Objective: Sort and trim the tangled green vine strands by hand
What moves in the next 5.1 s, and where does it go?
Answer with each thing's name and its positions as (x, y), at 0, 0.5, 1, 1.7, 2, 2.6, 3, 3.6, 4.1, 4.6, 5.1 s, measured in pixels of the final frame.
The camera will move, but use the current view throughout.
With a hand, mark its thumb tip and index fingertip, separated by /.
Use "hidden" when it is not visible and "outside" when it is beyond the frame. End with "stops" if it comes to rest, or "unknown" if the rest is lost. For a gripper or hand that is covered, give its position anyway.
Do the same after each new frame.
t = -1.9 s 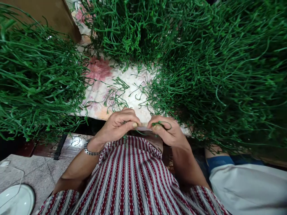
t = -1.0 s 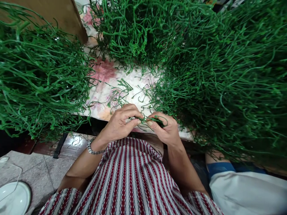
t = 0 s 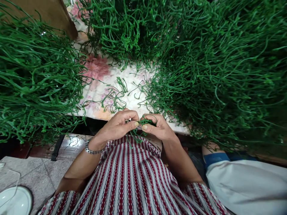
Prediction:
small bunch of green vine tips: (144, 123) (142, 123) (144, 124) (141, 126) (140, 141) (164, 125) (147, 113) (142, 112) (141, 147) hidden hidden
tangled bunch of green vine strands: (117, 94) (117, 94) (117, 94) (117, 101) (116, 101) (115, 100) (115, 98) (116, 97) (121, 98) (126, 96) (125, 98)
left hand: (140, 122)/(134, 126) (136, 120)/(133, 126) (136, 121)/(133, 127) (136, 125)/(131, 133) (128, 136)/(123, 144) (132, 126)/(127, 132) (137, 110)/(134, 114) (136, 104)/(131, 108) (125, 90)/(123, 96) (138, 104)/(136, 106) (140, 108)/(138, 109)
right hand: (141, 127)/(147, 129) (141, 125)/(147, 130) (144, 127)/(149, 131) (137, 128)/(142, 130) (141, 146)/(149, 145) (164, 127)/(168, 134) (141, 115)/(140, 116) (135, 113)/(140, 120) (136, 138)/(138, 144) outside outside

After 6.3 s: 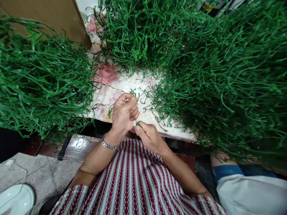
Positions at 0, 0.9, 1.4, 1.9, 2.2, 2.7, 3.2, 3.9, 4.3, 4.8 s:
tangled bunch of green vine strands: (135, 113) (136, 111) (132, 112) (126, 115) (121, 112) (122, 113) (125, 106) (131, 107) (132, 113) (133, 118)
left hand: (139, 95)/(133, 102) (142, 113)/(142, 101) (143, 124)/(148, 129) (127, 112)/(129, 114) (135, 118)/(133, 125) (135, 125)/(133, 133) (110, 114)/(122, 122) (120, 124)/(128, 117) (126, 113)/(134, 108) (127, 115)/(130, 119)
right hand: (135, 127)/(140, 135) (143, 123)/(147, 128) (147, 119)/(150, 126) (138, 129)/(139, 134) (137, 140)/(139, 144) (142, 117)/(140, 115) (137, 103)/(140, 106) (133, 107)/(139, 115) (140, 108)/(138, 112) (139, 127)/(130, 122)

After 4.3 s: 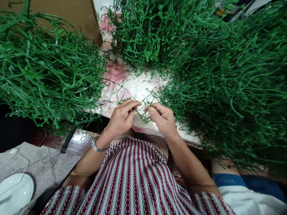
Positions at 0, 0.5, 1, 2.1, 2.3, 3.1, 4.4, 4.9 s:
tangled bunch of green vine strands: (141, 112) (143, 116) (145, 117) (146, 145) (166, 142) (146, 117) (145, 114) (145, 117)
left hand: (135, 111)/(143, 107) (136, 113)/(139, 117) (139, 113)/(141, 115) (143, 143)/(132, 148) (135, 138)/(125, 147) (146, 107)/(143, 113) (137, 95)/(135, 102) (133, 108)/(140, 111)
right hand: (150, 107)/(147, 112) (150, 125)/(141, 119) (141, 119)/(140, 113) (146, 150)/(149, 149) (165, 143)/(166, 147) (137, 119)/(141, 116) (138, 116)/(142, 116) (140, 118)/(144, 118)

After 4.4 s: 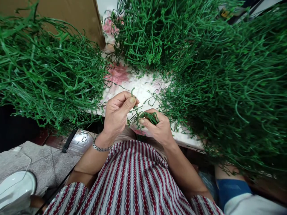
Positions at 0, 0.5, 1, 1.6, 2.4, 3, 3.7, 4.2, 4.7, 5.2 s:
tangled bunch of green vine strands: (146, 117) (145, 120) (141, 123) (140, 125) (140, 125) (140, 125) (143, 136) (140, 140) (128, 127) (139, 117)
left hand: (138, 98)/(136, 105) (133, 111)/(140, 114) (136, 116)/(134, 116) (139, 118)/(134, 117) (137, 121)/(138, 122) (140, 122)/(138, 119) (138, 135)/(132, 142) (139, 139)/(140, 144) (134, 113)/(133, 116) (137, 107)/(138, 106)
right hand: (139, 119)/(143, 119) (140, 121)/(144, 120) (140, 123)/(140, 121) (138, 124)/(139, 118) (138, 122)/(139, 120) (145, 127)/(138, 120) (142, 136)/(146, 140) (147, 142)/(144, 144) (157, 116)/(155, 118) (135, 120)/(136, 112)

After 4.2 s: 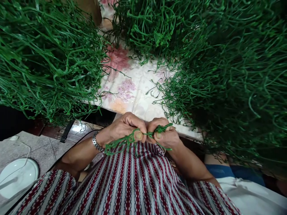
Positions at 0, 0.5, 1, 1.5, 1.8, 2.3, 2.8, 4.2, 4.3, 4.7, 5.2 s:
tangled bunch of green vine strands: (146, 135) (131, 120) (143, 109) (144, 110) (143, 111) (141, 115) (144, 141) (139, 120) stops
left hand: (145, 134)/(145, 139) (139, 104)/(137, 108) (141, 98)/(143, 97) (140, 103)/(142, 103) (143, 109)/(141, 104) (134, 112)/(136, 115) (133, 134)/(130, 141) (136, 117)/(138, 114) (137, 118)/(140, 115) (135, 117)/(139, 115) (132, 116)/(135, 117)
right hand: (154, 137)/(149, 138) (166, 109)/(163, 111) (139, 112)/(140, 103) (142, 110)/(142, 111) (142, 111)/(140, 109) (140, 117)/(138, 114) (154, 138)/(153, 143) (131, 122)/(136, 119) (131, 124)/(136, 120) (133, 121)/(135, 119) (133, 120)/(136, 120)

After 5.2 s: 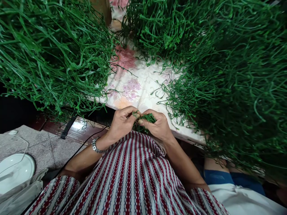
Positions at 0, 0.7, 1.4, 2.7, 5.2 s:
tangled bunch of green vine strands: (144, 120) (144, 119) (143, 120) (144, 119) (174, 117)
right hand: (139, 119)/(142, 119) (141, 118)/(140, 114) (147, 119)/(140, 116) (136, 127)/(137, 116) (167, 121)/(164, 107)

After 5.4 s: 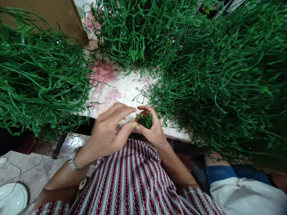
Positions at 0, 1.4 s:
right hand: (135, 126)/(139, 107) (145, 124)/(141, 111)

